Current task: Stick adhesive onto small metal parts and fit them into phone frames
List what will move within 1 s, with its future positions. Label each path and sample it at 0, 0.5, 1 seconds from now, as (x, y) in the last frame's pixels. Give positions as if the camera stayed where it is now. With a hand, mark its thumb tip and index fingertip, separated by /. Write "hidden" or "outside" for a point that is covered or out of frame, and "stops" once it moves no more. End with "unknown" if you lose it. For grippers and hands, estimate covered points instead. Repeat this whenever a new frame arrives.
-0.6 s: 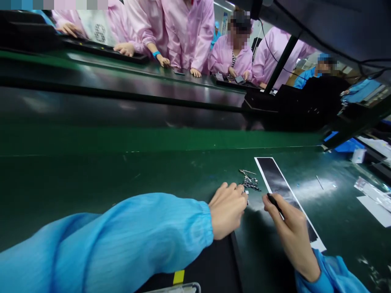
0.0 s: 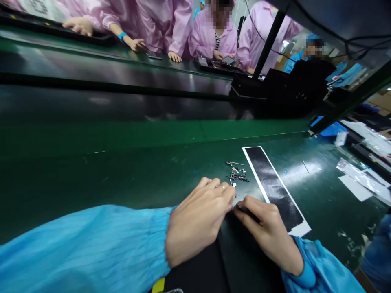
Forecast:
black tweezers: (247, 212) (257, 211) (258, 220)
small metal part: (234, 203) (238, 196) (235, 202)
left hand: (226, 199)/(227, 211) (248, 202)/(247, 210) (238, 203)/(237, 211)
right hand: (238, 209)/(240, 221) (244, 211)/(252, 228) (242, 223)/(238, 226)

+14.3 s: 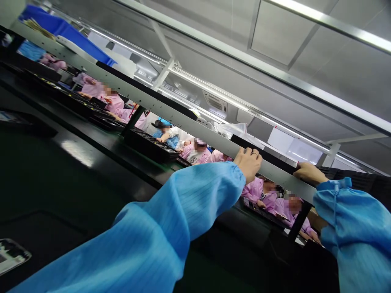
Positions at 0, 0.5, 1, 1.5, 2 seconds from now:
flat black tray: (269, 158) (271, 156) (274, 156) (284, 154) (289, 156)
left hand: (257, 170)/(259, 159) (259, 166)/(258, 157) (259, 167)/(259, 157) (260, 166)/(260, 158) (267, 133)/(263, 134)

